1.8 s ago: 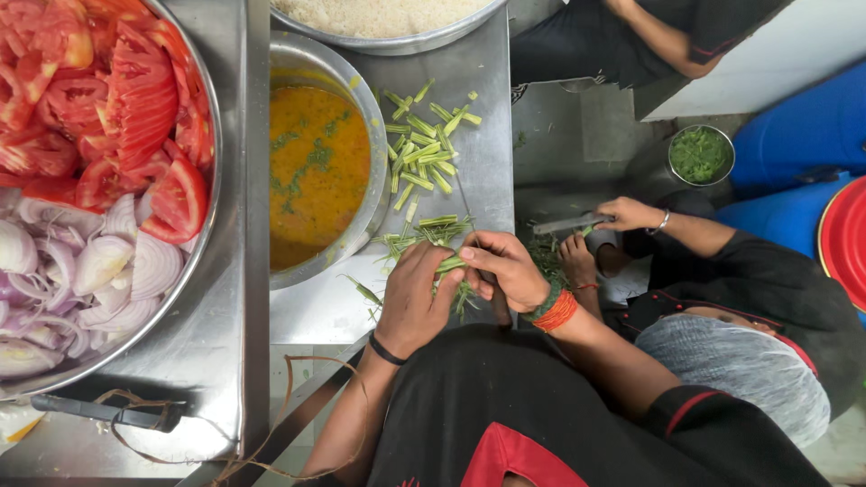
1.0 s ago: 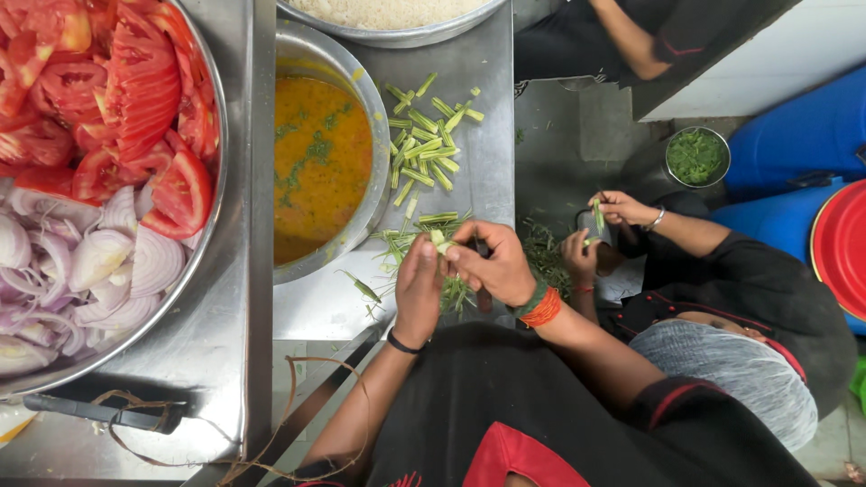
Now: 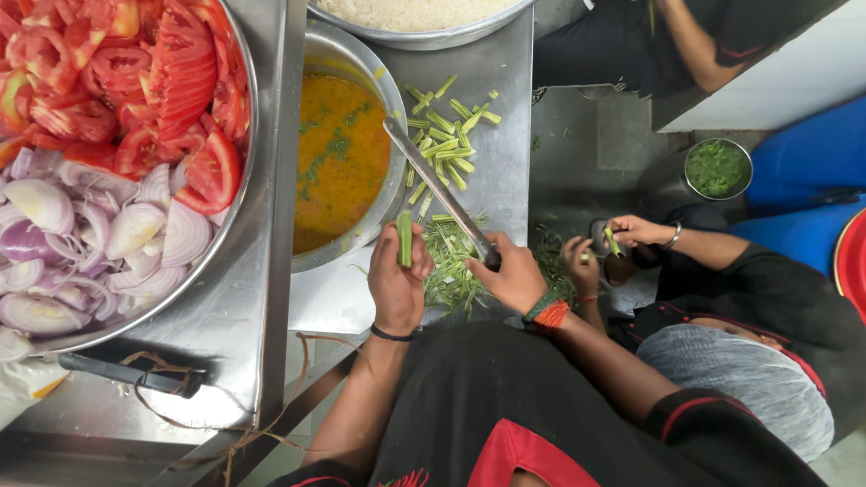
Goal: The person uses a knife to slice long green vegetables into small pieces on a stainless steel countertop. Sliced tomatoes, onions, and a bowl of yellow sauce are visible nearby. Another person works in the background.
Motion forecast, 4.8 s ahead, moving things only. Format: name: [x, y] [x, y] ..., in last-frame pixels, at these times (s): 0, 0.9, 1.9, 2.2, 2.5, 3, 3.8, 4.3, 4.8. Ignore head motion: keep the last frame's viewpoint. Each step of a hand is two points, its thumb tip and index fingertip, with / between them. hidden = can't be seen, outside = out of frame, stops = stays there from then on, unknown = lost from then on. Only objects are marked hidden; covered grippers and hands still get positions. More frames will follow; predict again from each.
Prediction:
long knife with dark handle: [441, 193] [376, 206] [394, 146] [398, 148] [395, 160] [387, 164] [391, 166] [394, 167] [388, 151]
bunch of short green drumstick pieces: [405, 239] [455, 265] [438, 264] [443, 267] [445, 267] [447, 267] [420, 243] [418, 249] [435, 266]
left hand: [387, 230]/[414, 231] [443, 259]/[463, 260] [426, 243]/[449, 236] [429, 246]/[455, 233] [431, 248]/[457, 237] [432, 248]/[458, 241] [403, 222]/[422, 210] [407, 228]/[423, 214] [423, 238]/[447, 232]
right hand: [467, 260]/[481, 239] [459, 257]/[482, 255] [449, 257]/[460, 243] [451, 257]/[452, 243] [452, 257]/[463, 247] [453, 255]/[460, 248] [431, 303]/[456, 286] [449, 274]/[470, 260] [441, 264]/[447, 246]

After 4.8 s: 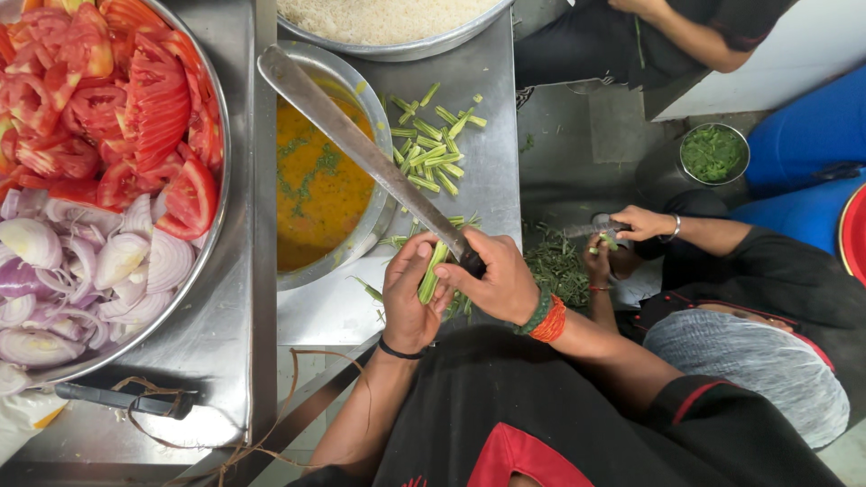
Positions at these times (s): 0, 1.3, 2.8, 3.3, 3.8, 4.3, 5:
long knife with dark handle: [376, 162] [347, 252] [361, 182] [346, 214] [428, 318] [374, 188] [407, 159]
bunch of short green drumstick pieces: [433, 272] [438, 278] [432, 278] [430, 284] [412, 254] [430, 272] [438, 257]
left hand: [419, 245]/[442, 237] [429, 247]/[440, 246] [425, 242]/[442, 241] [426, 246]/[439, 245] [392, 230]/[417, 222] [421, 235]/[420, 235] [415, 238]/[428, 228]
right hand: [437, 269]/[442, 251] [438, 264]/[464, 259] [435, 278]/[442, 263] [435, 274]/[444, 273] [430, 337]/[454, 314] [438, 303]/[461, 277] [443, 283]/[464, 263]

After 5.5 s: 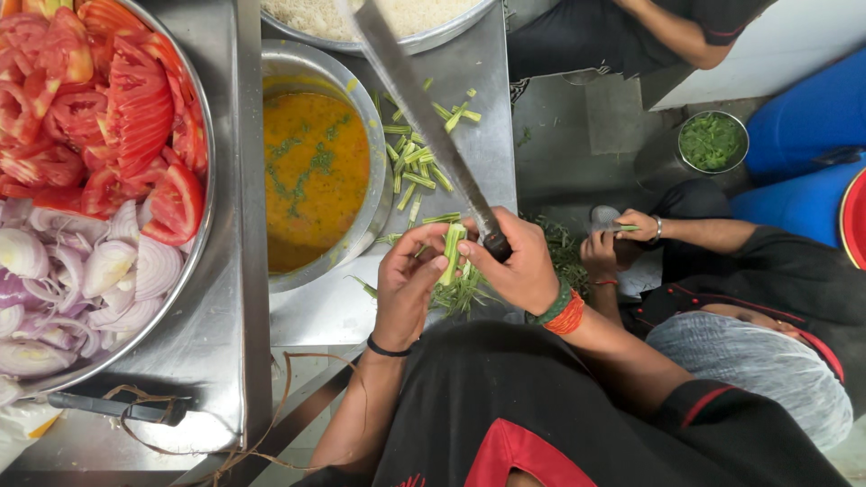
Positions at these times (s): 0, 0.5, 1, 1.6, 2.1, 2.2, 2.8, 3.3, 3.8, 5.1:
long knife with dark handle: [433, 133] [395, 166] [392, 173] [373, 194] [348, 233] [354, 217] [394, 187] [458, 175] [487, 157] [463, 233]
bunch of short green drumstick pieces: [452, 253] [461, 265] [459, 266] [452, 275] [444, 279] [444, 275] [417, 237] [442, 222] hidden hidden
left hand: [445, 261]/[444, 231] [453, 270]/[460, 239] [454, 273]/[459, 240] [447, 278]/[453, 252] [446, 237]/[460, 230] [437, 231]/[445, 234] [402, 220]/[409, 209] [439, 224]/[436, 203] [448, 253]/[428, 220] [448, 221]/[443, 189]
right hand: [463, 245]/[470, 226] [458, 258]/[481, 251] [456, 259]/[483, 252] [454, 259]/[470, 254] [446, 264]/[469, 263] [444, 258]/[472, 257] [440, 282]/[468, 266] [434, 221]/[445, 217] [463, 196]/[467, 194] [475, 292]/[502, 262]

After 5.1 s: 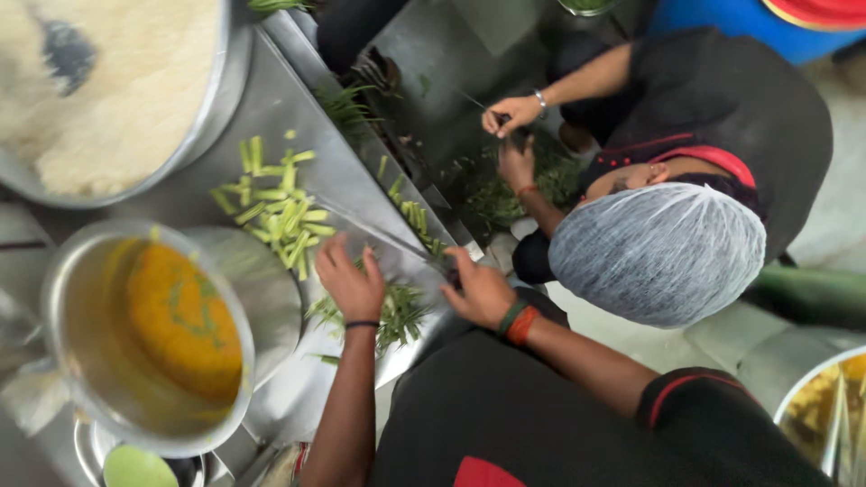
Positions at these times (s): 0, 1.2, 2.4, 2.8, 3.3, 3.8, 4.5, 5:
long knife with dark handle: [392, 241] [257, 241] [233, 262] [248, 247] [373, 274] [362, 215] [364, 242] [339, 156]
long green drumstick pod: hidden [361, 148] [361, 148] [323, 147] [426, 106] [444, 227] [219, 206] [290, 245]
left hand: [370, 242]/[342, 220] [350, 289]/[354, 300] [370, 314]/[372, 321] [367, 303]/[370, 309] [390, 263]/[388, 268] [414, 239]/[418, 226] [380, 232]/[364, 237] [404, 256]/[379, 246]
right hand: [436, 284]/[444, 241] [369, 184]/[359, 180] [309, 128]/[315, 112] [289, 174]/[287, 158] [440, 115]/[443, 105] [486, 233]/[484, 230] [399, 291]/[373, 259] [434, 251]/[416, 237]

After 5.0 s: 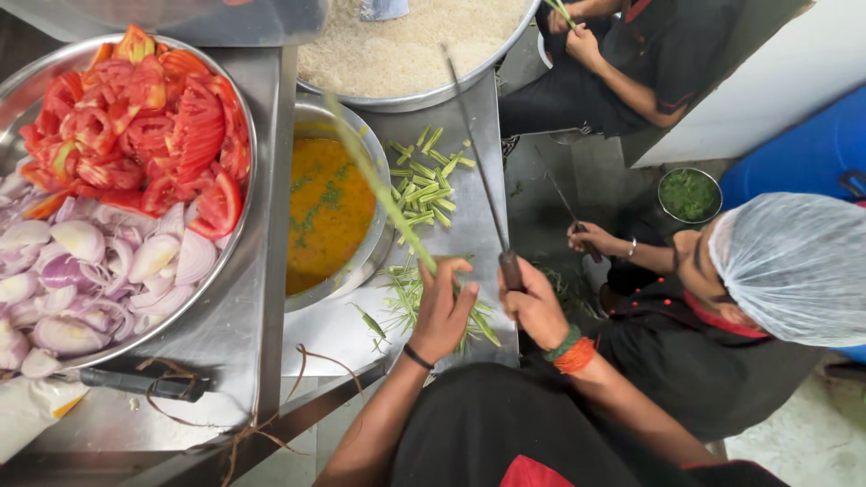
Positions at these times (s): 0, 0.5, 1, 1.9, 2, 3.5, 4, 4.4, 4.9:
long knife with dark handle: [484, 183] [551, 187] [478, 192] [457, 225] [456, 233] [467, 277] [427, 212] [453, 231] [472, 259]
long green drumstick pod: [399, 216] [398, 308] [379, 352] [376, 342] [376, 342] [380, 342] [388, 345] [380, 323] [385, 324]
left hand: [476, 285]/[464, 264] [460, 316]/[434, 286] [462, 322]/[452, 305] [453, 302]/[449, 290] [451, 301]/[448, 289] [471, 307]/[464, 312] [470, 298]/[466, 297] [457, 295]/[453, 284] [472, 298]/[465, 296]
right hand: [501, 297]/[494, 277] [507, 301]/[525, 295] [468, 290]/[486, 287] [483, 301]/[495, 279] [489, 304]/[498, 282] [486, 287]/[486, 320] [476, 284]/[498, 289] [496, 272]/[483, 311] [495, 278]/[483, 312]

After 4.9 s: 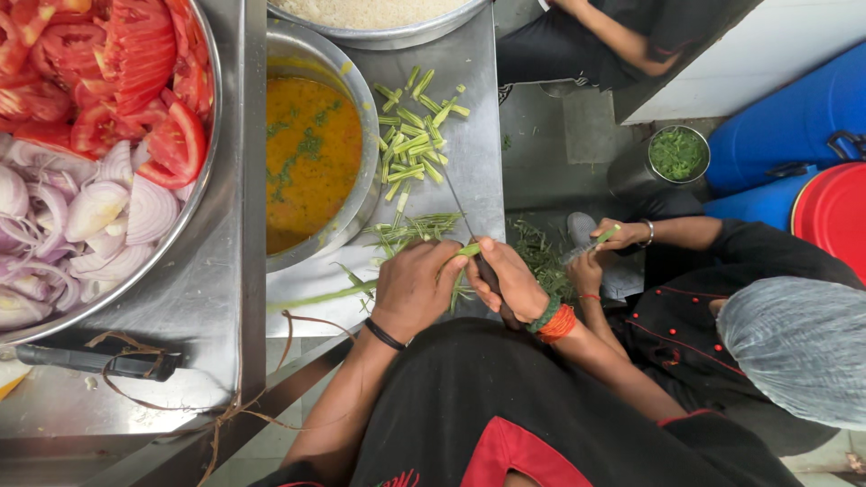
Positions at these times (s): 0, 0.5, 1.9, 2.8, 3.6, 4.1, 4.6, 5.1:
long knife with dark handle: [463, 216] [442, 188] [424, 174] [498, 154] [446, 193] [508, 225] [485, 157] [453, 140]
long green drumstick pod: [372, 284] [369, 288] [375, 289] [374, 295] [373, 287] [373, 296] [386, 291] [394, 287]
left hand: [463, 257]/[456, 255] [459, 259]/[453, 257] [456, 264]/[458, 254] [451, 242]/[446, 236] [420, 224]/[424, 215] [444, 261]/[441, 248] [445, 261]/[445, 249] [434, 254]/[443, 238]
right hand: [488, 237]/[473, 271] [468, 243]/[467, 265] [465, 267]/[469, 268] [468, 243]/[480, 234] [455, 266]/[461, 257] [483, 227]/[484, 231] [487, 240]/[482, 245] [478, 242]/[494, 245]

